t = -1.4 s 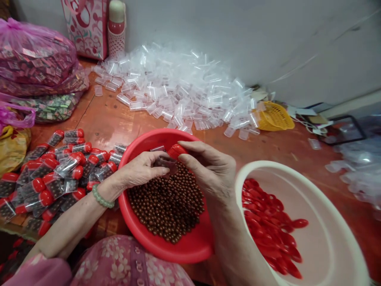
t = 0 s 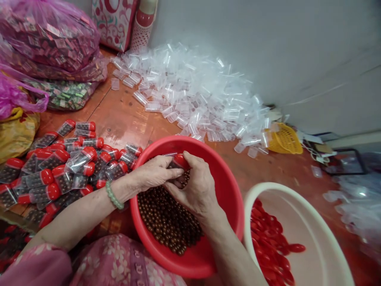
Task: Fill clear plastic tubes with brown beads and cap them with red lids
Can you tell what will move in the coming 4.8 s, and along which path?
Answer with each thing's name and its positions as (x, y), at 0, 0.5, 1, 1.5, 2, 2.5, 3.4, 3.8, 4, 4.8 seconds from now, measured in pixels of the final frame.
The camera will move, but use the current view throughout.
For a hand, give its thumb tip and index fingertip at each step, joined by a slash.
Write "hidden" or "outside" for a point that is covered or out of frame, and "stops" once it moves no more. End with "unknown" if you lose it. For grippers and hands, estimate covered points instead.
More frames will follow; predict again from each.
clear plastic tube with brown beads: (176, 164) (173, 181) hidden hidden hidden hidden hidden hidden hidden hidden
clear plastic tube: (177, 163) (177, 163) (177, 163) (177, 163) (177, 163) (177, 163) (189, 181) (191, 185) (192, 188) (197, 201)
left hand: (187, 174)/(189, 173) (188, 161)/(188, 177) (166, 163)/(158, 181) (140, 122)/(137, 120) (163, 114)/(160, 104) (179, 117)/(174, 116) (179, 154)/(178, 154) (175, 159)/(173, 159) (174, 161)/(171, 161) (160, 195)/(160, 201)
right hand: (164, 178)/(183, 152) (163, 181)/(178, 159) (155, 188)/(170, 169) (189, 156)/(185, 151) (194, 149)/(189, 150) (203, 143)/(200, 134) (199, 183)/(192, 183) (176, 188)/(171, 187) (170, 199)/(161, 193) (202, 207)/(190, 197)

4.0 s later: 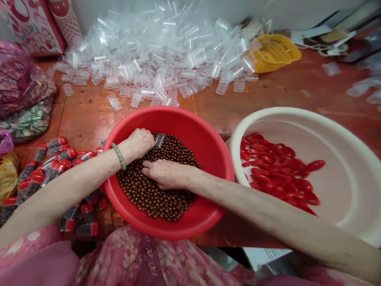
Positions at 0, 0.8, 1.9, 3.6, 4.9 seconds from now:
clear plastic tube: (171, 159) (171, 170) hidden (173, 163) (173, 163)
clear plastic tube: hidden hidden (158, 145) (149, 148) (139, 144)
handful of red lids: hidden hidden hidden (253, 156) (168, 139)
left hand: (147, 142)/(147, 142) (143, 179)/(145, 184) (169, 157)/(177, 143) (161, 155)/(164, 145) (148, 149)/(152, 143)
right hand: (155, 178)/(147, 176) (178, 174)/(164, 170) (175, 164)/(166, 155) (245, 158)/(239, 153) (162, 145)/(157, 135)

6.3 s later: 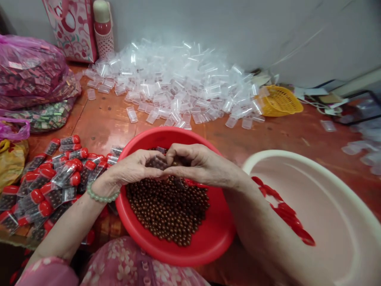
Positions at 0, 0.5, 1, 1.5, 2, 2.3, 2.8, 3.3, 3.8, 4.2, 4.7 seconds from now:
clear plastic tube: (157, 163) (150, 149) (150, 153) (153, 157) (147, 156) (141, 152) (149, 155) (153, 157) (152, 161) (150, 163) (151, 171)
red lid: hidden hidden (168, 155) (173, 152) (159, 155) (154, 150) (162, 153) (160, 147) (156, 153) (156, 149) (154, 159)
left hand: (169, 176)/(170, 170) (159, 156)/(159, 148) (161, 159)/(162, 154) (167, 164)/(166, 158) (165, 157)/(161, 159) (159, 149)/(155, 154) (159, 162)/(163, 157) (164, 170)/(169, 164) (167, 175)/(163, 171) (153, 143)/(160, 162) (150, 152)/(154, 161)
right hand: (164, 172)/(171, 169) (193, 166)/(193, 167) (172, 165)/(169, 167) (176, 150)/(168, 145) (163, 155)/(159, 158) (170, 165)/(177, 149) (162, 160)/(157, 149) (162, 152)/(161, 140) (160, 156)/(158, 151) (139, 175)/(150, 140) (143, 175)/(145, 154)

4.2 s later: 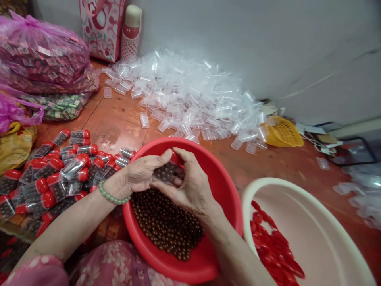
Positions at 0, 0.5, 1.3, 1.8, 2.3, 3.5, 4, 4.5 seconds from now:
clear plastic tube: (186, 194) (186, 194) (186, 194) (184, 189) (172, 193) (161, 167) (156, 169) (161, 167)
clear plastic tube: (167, 172) (166, 179) hidden hidden hidden hidden hidden hidden
red lid: (176, 158) (170, 168) (123, 159) hidden hidden hidden hidden hidden
red lid: hidden hidden hidden hidden hidden (167, 185) (180, 181) (202, 166)
left hand: (173, 152)/(179, 172) (165, 159)/(170, 170) (122, 154)/(123, 154) (130, 171)/(129, 158) (172, 205)/(179, 189) (174, 178)/(179, 172) (170, 174)/(170, 169) (180, 174)/(176, 169)
right hand: (153, 181)/(172, 149) (156, 181)/(165, 161) (187, 166)/(184, 151) (181, 194)/(183, 187) (182, 199)/(173, 196) (166, 187)/(162, 186) (174, 186)/(169, 183) (186, 170)/(174, 163)

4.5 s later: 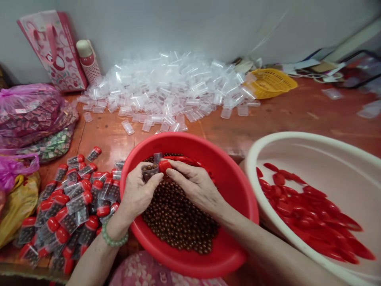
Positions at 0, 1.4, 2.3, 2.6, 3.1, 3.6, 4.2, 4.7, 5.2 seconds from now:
clear plastic tube: (151, 172) (159, 172) (155, 181) (151, 179) (144, 180) (141, 180) (132, 187) (144, 199) hidden
red lid: (165, 166) (174, 171) (162, 170) (158, 172) (146, 173) (139, 176) (133, 181) (142, 189) hidden
left hand: (163, 175)/(160, 170) (172, 176)/(169, 164) (173, 186)/(170, 182) (170, 185)/(168, 181) (169, 187)/(170, 179) (165, 184)/(173, 174) (162, 187)/(162, 185) (150, 168)/(161, 181) (90, 194)/(105, 197)
right hand: (165, 169)/(155, 166) (170, 174)/(165, 171) (166, 168)/(163, 161) (166, 172)/(160, 167) (158, 171)/(154, 165) (156, 176)/(155, 171) (147, 189)/(145, 171) (149, 199)/(146, 178) (148, 202)/(135, 190)

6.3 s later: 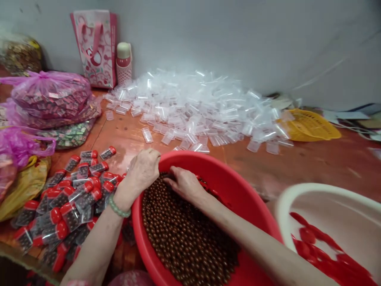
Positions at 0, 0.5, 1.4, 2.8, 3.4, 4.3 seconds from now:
clear plastic tube: (173, 196) (172, 216) (175, 211) (176, 206) (171, 204) (166, 200)
red lid: hidden hidden hidden (201, 193) (184, 202) (171, 194)
left hand: (155, 158)/(157, 163) (145, 151)/(145, 153) (180, 218)/(186, 214) (190, 221)/(193, 213) (185, 216)/(192, 207) (182, 210)/(190, 202)
right hand: (166, 178)/(168, 178) (167, 224)/(173, 226) (188, 210)/(191, 216) (201, 201)/(198, 187) (189, 208)/(180, 199) (179, 201)/(170, 195)

